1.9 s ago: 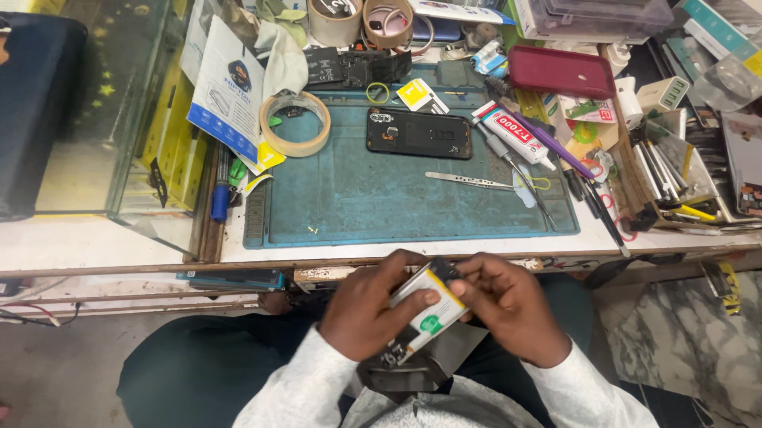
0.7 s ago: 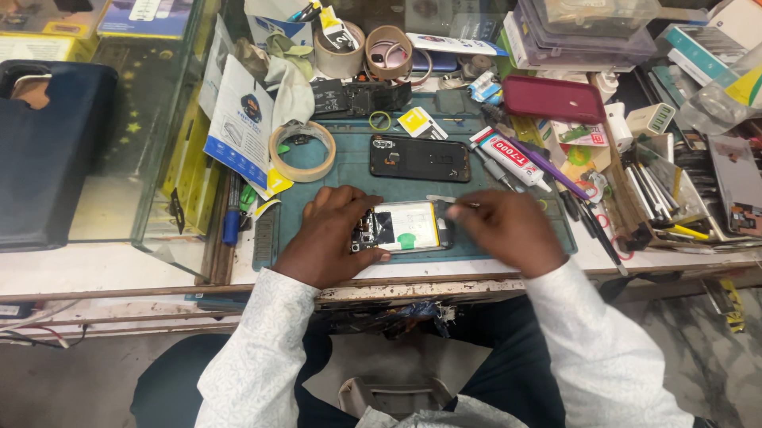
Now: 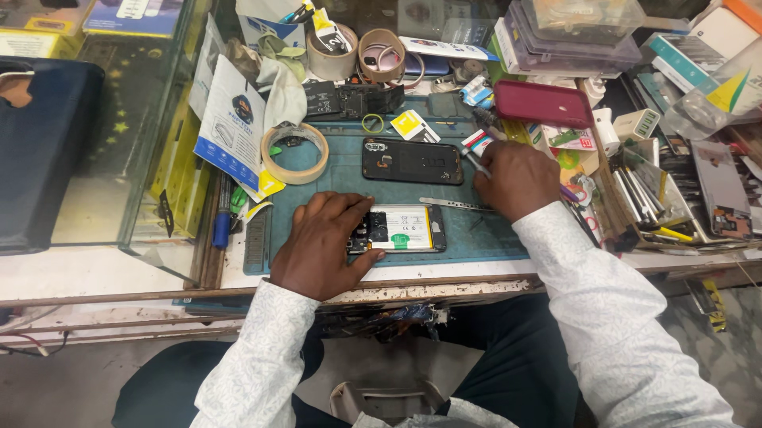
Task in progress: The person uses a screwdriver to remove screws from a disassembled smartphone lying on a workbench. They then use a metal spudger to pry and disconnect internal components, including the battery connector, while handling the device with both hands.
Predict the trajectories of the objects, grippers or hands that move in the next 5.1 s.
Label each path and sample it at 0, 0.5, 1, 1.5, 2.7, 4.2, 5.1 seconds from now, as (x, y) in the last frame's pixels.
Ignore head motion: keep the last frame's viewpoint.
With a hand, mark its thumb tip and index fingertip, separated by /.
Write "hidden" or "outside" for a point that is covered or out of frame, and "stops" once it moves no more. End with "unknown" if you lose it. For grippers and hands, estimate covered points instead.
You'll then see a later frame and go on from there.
gray precision screwdriver: (481, 168) (503, 127) (451, 154) (462, 147) (478, 145) (514, 200) (511, 193)
left hand: (378, 257)/(368, 199) (377, 257)/(368, 203) (377, 260)/(366, 206) (376, 260)/(367, 207) (376, 260)/(367, 206) (441, 272)/(443, 225) (450, 277)/(440, 233)
right hand: (479, 174)/(487, 164) (492, 134)/(489, 130) (447, 153)/(452, 164) (461, 144)/(457, 160) (464, 153)/(468, 148) (502, 202)/(524, 178) (489, 205)/(516, 174)

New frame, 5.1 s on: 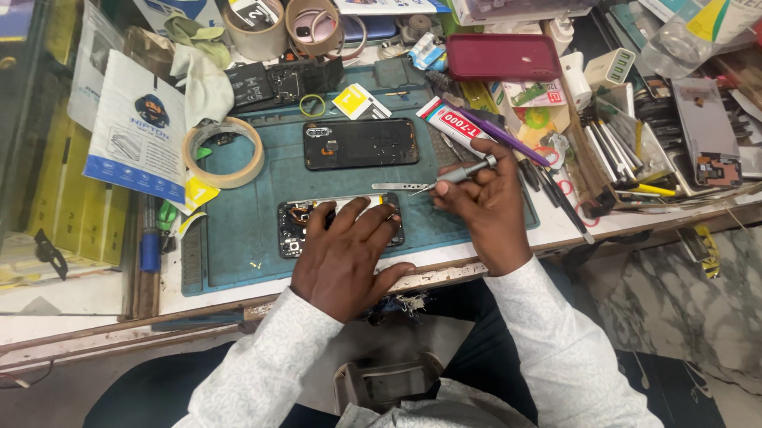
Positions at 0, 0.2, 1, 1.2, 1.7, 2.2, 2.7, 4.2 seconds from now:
gray precision screwdriver: (458, 174) (447, 171) (432, 169) (433, 170) (433, 173) (432, 174) (394, 184) (400, 176)
left hand: (407, 271)/(392, 223) (413, 290)/(393, 223) (413, 307)/(389, 225) stops
right hand: (444, 185)/(473, 144) (430, 182)/(459, 139) (417, 179)/(442, 135) (417, 180)/(440, 137) (418, 182)/(441, 139) (417, 183)/(442, 138) (397, 192)/(377, 140) (393, 190)/(388, 142)

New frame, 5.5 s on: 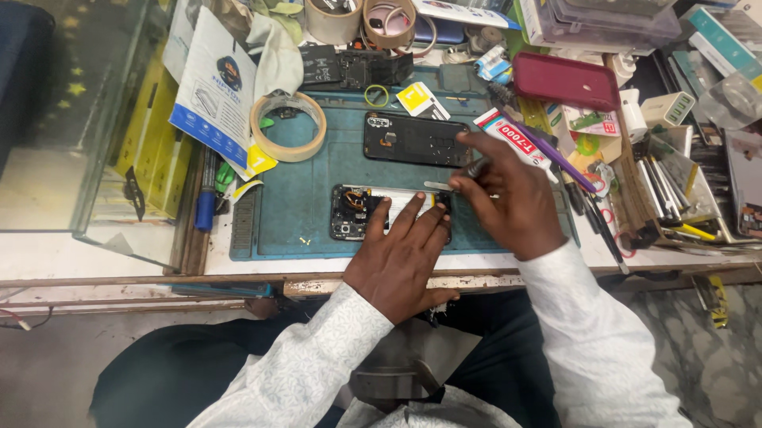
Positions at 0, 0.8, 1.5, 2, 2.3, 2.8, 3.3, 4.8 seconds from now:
gray precision screwdriver: (472, 174) (506, 133) (490, 132) (490, 131) (489, 132) (518, 193) (492, 216) (490, 218)
left hand: (452, 298)/(444, 221) (455, 296)/(447, 219) (456, 294)/(445, 233) (456, 282)/(445, 232) stops
right hand: (457, 182)/(464, 134) (488, 139)/(520, 92) (475, 136)/(502, 90) (475, 139)/(502, 93) (476, 137)/(504, 90) (497, 201)/(550, 150) (477, 227)/(515, 179) (475, 228)/(511, 182)

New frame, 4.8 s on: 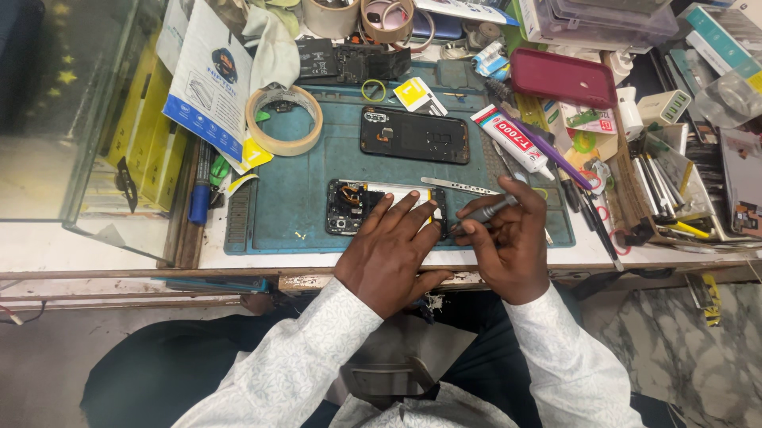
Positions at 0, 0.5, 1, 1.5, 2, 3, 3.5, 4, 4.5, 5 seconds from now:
gray precision screwdriver: (483, 214) (486, 216) (481, 215) (471, 216) (474, 213) (469, 218) (469, 216) (470, 217) (471, 213) (481, 122)
right hand: (468, 225)/(504, 178) (469, 227)/(504, 182) (466, 228)/(498, 183) (472, 230)/(486, 183) (464, 225)/(483, 180) (465, 229)/(478, 186) (460, 227)/(474, 177) (463, 230)/(478, 180) (460, 227)/(479, 181) (473, 129)/(500, 86)

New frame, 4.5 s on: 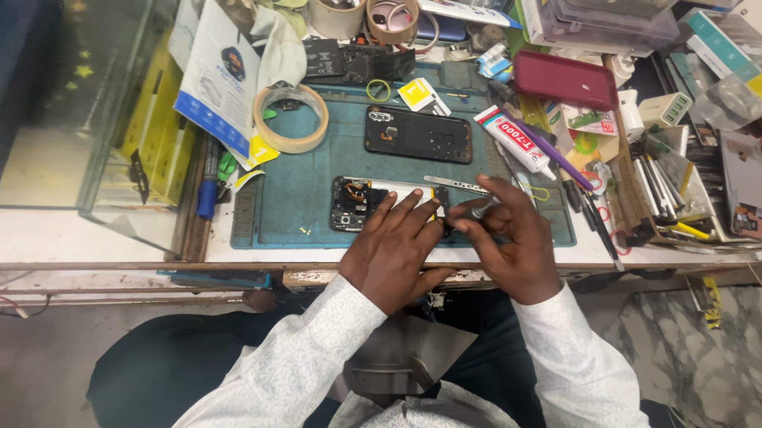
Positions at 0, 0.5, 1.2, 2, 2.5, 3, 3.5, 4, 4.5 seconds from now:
gray precision screwdriver: (474, 212) (485, 122) (499, 129) (481, 208) (479, 209) (475, 216) (469, 218) stops
right hand: (462, 225)/(483, 180) (477, 129)/(503, 87) (484, 133)/(522, 90) (464, 218)/(503, 170) (462, 219)/(498, 172) (457, 225)/(486, 178) (458, 232)/(475, 190) (452, 227)/(473, 178) (455, 226)/(471, 183)

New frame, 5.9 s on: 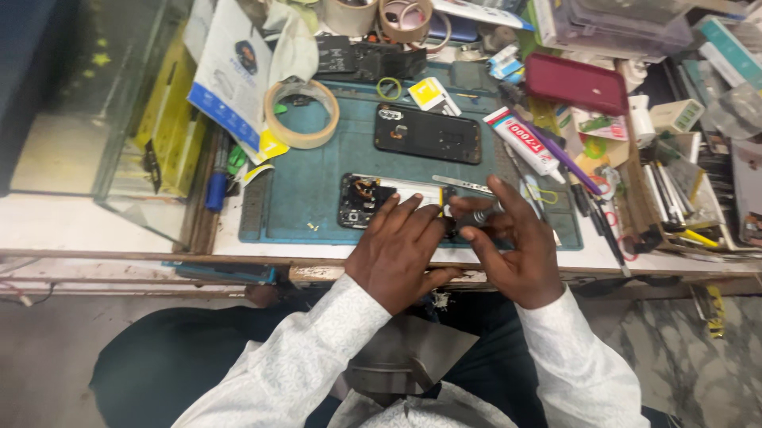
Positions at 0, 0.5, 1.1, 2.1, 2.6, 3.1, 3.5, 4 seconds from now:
gray precision screwdriver: (475, 218) (530, 151) (504, 127) (503, 192) stops
left hand: (455, 275)/(443, 218) (454, 274)/(445, 230) (455, 275)/(442, 232) (455, 276)/(443, 222) (453, 277)/(443, 224) (461, 281)/(449, 198) stops
right hand: (461, 230)/(486, 177) (501, 163)/(545, 119) (490, 132)/(519, 97) (494, 198)/(533, 158) (492, 198)/(526, 159) (490, 201)/(524, 160) (493, 200)/(534, 162) (490, 202)/(526, 161)

